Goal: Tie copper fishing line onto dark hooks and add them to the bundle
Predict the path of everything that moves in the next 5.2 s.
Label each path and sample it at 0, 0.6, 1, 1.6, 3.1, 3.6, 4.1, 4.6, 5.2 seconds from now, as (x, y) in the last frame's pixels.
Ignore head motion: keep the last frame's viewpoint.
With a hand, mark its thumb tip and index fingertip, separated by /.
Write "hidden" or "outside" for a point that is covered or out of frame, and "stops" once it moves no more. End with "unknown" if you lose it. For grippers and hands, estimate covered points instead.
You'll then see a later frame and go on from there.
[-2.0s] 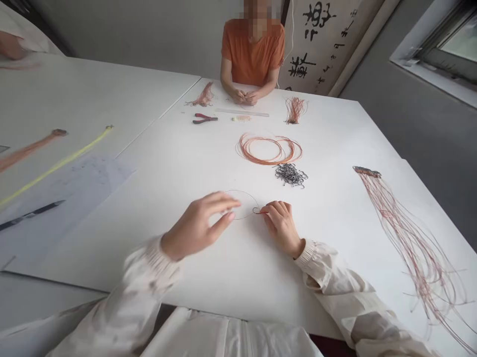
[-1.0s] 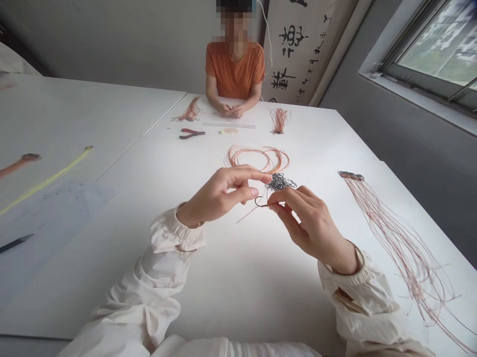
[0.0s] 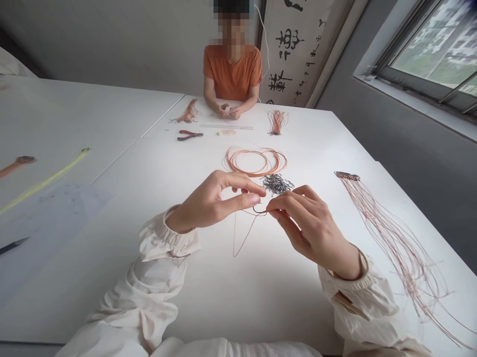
dark fishing hook: (258, 211) (264, 213) (264, 214) (266, 213) (266, 217) (264, 228) (263, 235) stops
strand of copper fishing line: (243, 238) (250, 243) (249, 243) (240, 241) (270, 216) (271, 220) (254, 236) (257, 251) (260, 256)
left hand: (261, 199)/(271, 199) (264, 201)/(274, 224) (267, 209)/(277, 221) (271, 212)/(271, 222) (282, 211)/(275, 225) (273, 213)/(269, 228) (274, 221)/(271, 231) (275, 226)/(281, 217) (274, 219)/(285, 218)
right hand: (278, 212)/(269, 216) (283, 213)/(274, 218) (284, 212)/(274, 215) (285, 213)/(277, 216) (284, 215)/(276, 216) (281, 221)/(279, 222) (279, 228)/(276, 226) (280, 229)/(278, 229) (282, 227)/(280, 231)

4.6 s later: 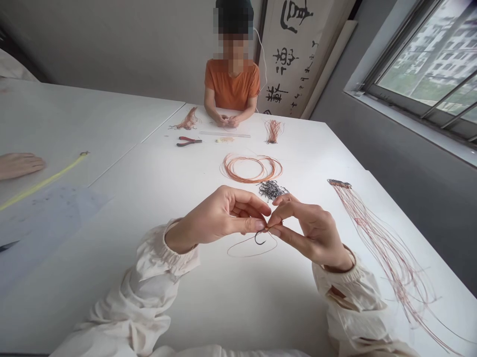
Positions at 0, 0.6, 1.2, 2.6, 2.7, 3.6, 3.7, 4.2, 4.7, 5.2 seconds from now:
dark fishing hook: (258, 237) (259, 236) (253, 224) (254, 231) (252, 230) (249, 205) (247, 204) (230, 194) (241, 202) (254, 216)
strand of copper fishing line: (252, 250) (254, 255) (253, 240) (254, 256) (257, 253) (236, 258) (240, 262) (258, 200) (251, 209) (249, 230)
left hand: (268, 227)/(274, 219) (267, 220)/(277, 219) (266, 217)/(267, 208) (272, 223)/(274, 215) (269, 222)/(269, 212) (257, 193)/(256, 194) (254, 192)/(254, 192) (239, 180)/(236, 176) (254, 191)/(249, 190) (266, 210)/(267, 207)
right hand: (273, 230)/(271, 230) (274, 229)/(272, 231) (275, 220)/(270, 212) (272, 220)/(277, 226) (280, 213)/(283, 221) (250, 229)/(251, 229) (264, 218)/(263, 222) (276, 218)/(280, 220) (270, 227)/(261, 218) (271, 211)/(267, 214)

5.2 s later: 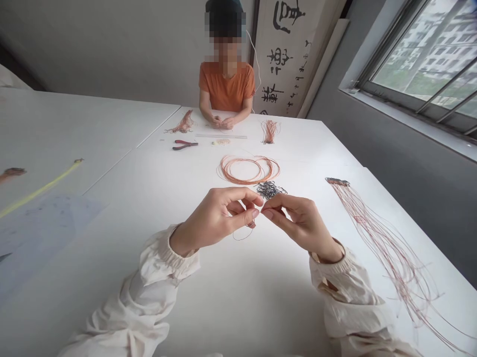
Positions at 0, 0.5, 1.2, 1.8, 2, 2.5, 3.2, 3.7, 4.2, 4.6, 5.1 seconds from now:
dark fishing hook: (250, 219) (254, 227) (247, 210) (219, 197) (228, 208) (242, 216) (249, 226) (240, 223) (241, 213) (240, 210) (236, 210)
strand of copper fishing line: (245, 234) (270, 218) (260, 203) (238, 208) (237, 204) (244, 228) (249, 242) (285, 195) (277, 206) (248, 215) (246, 217)
left hand: (261, 213)/(263, 210) (264, 218)/(266, 219) (255, 198)/(253, 199) (226, 182)/(222, 185) (234, 193)/(230, 194) (250, 205)/(252, 206) (258, 213)/(261, 215) (251, 211)/(254, 212) (250, 200)/(250, 202) (248, 198)/(247, 198) (246, 197)/(243, 198)
right hand: (267, 214)/(263, 216) (289, 206)/(290, 214) (247, 223)/(249, 214) (255, 212)/(255, 212) (237, 227)/(235, 226) (293, 192)/(287, 181) (270, 211)/(274, 223) (330, 179)/(329, 187) (308, 218)/(323, 211) (254, 223)/(251, 227) (256, 221)/(255, 217)

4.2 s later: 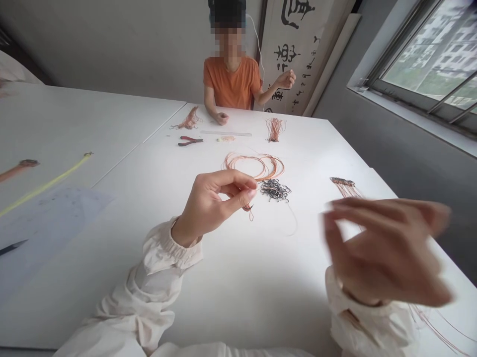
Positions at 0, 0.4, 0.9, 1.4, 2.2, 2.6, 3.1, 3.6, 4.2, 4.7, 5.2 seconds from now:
dark fishing hook: (247, 207) (246, 205) (243, 204) (247, 210) (248, 216) (248, 214) (251, 220) (253, 219) (253, 221) (252, 218) (248, 217)
strand of copper fishing line: (283, 201) (254, 210) (252, 211) (256, 217) (252, 223) (251, 224) (262, 228) (261, 208) (268, 202) (261, 207) (257, 209)
left hand: (256, 194)/(256, 196) (255, 193)/(254, 193) (253, 192)/(250, 192) (258, 197)/(253, 197) (262, 202)/(258, 199) (260, 203)/(258, 200) (263, 207)/(262, 205) (263, 209)/(263, 206) (263, 210)/(264, 206) (263, 206)/(262, 202) (261, 204)/(255, 198)
right hand: (315, 214)/(330, 206) (259, 218)/(257, 222) (261, 215)/(261, 212) (261, 212)/(259, 225) (255, 219)/(255, 222) (255, 215)/(256, 219) (263, 212)/(261, 222) (266, 211)/(267, 217) (260, 220)/(262, 233) (261, 220)/(261, 226) (260, 227)/(265, 237)

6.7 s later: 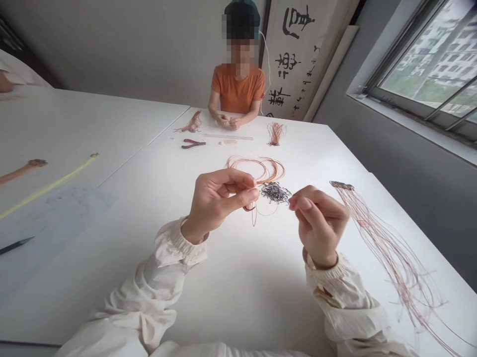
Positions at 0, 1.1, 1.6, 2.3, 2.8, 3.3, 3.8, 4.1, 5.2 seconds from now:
dark fishing hook: (248, 208) (254, 214) (261, 221) (266, 215) (268, 205) (267, 203) (265, 203) (264, 200) (266, 199)
strand of copper fishing line: (265, 212) (289, 199) (278, 211) (274, 237) (275, 236) (275, 235) (278, 241) (275, 235) (275, 238)
left hand: (262, 195)/(254, 191) (264, 206)/(263, 207) (272, 212)/(275, 207) (268, 213)/(273, 219) (267, 208)/(277, 210) (264, 203)/(273, 208) (265, 200)/(269, 207) (262, 200)/(270, 197) (263, 203)/(269, 205)
right hand: (295, 202)/(289, 203) (321, 192)/(326, 194) (283, 218)/(276, 208) (277, 213)/(273, 206) (279, 208)/(279, 206) (275, 211)/(274, 211) (275, 215)/(272, 217) (279, 213)/(277, 214) (272, 209)/(273, 205)

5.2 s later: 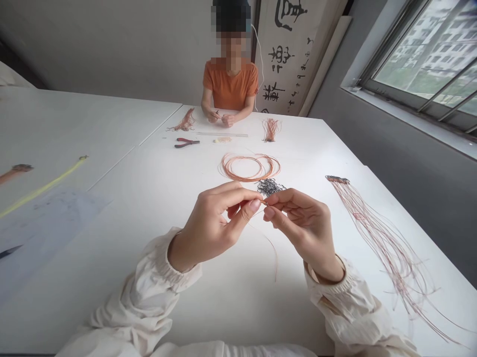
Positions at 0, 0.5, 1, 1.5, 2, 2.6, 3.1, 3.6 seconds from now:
strand of copper fishing line: (271, 242) (270, 243) (271, 243) (272, 242) (272, 242) (271, 238) (271, 253) (271, 253)
left hand: (257, 206)/(264, 208) (258, 207)/(264, 208) (256, 206)/(265, 201) (258, 207)/(261, 216) (255, 204)/(256, 216) (258, 209)/(261, 221) (260, 209)/(266, 213) (258, 205)/(267, 200)
right hand: (267, 211)/(268, 207) (267, 213)/(265, 215) (268, 209)/(268, 213) (267, 213)/(267, 212) (274, 213)/(274, 222) (277, 222)/(268, 216) (268, 215)/(267, 217) (269, 212)/(270, 218)

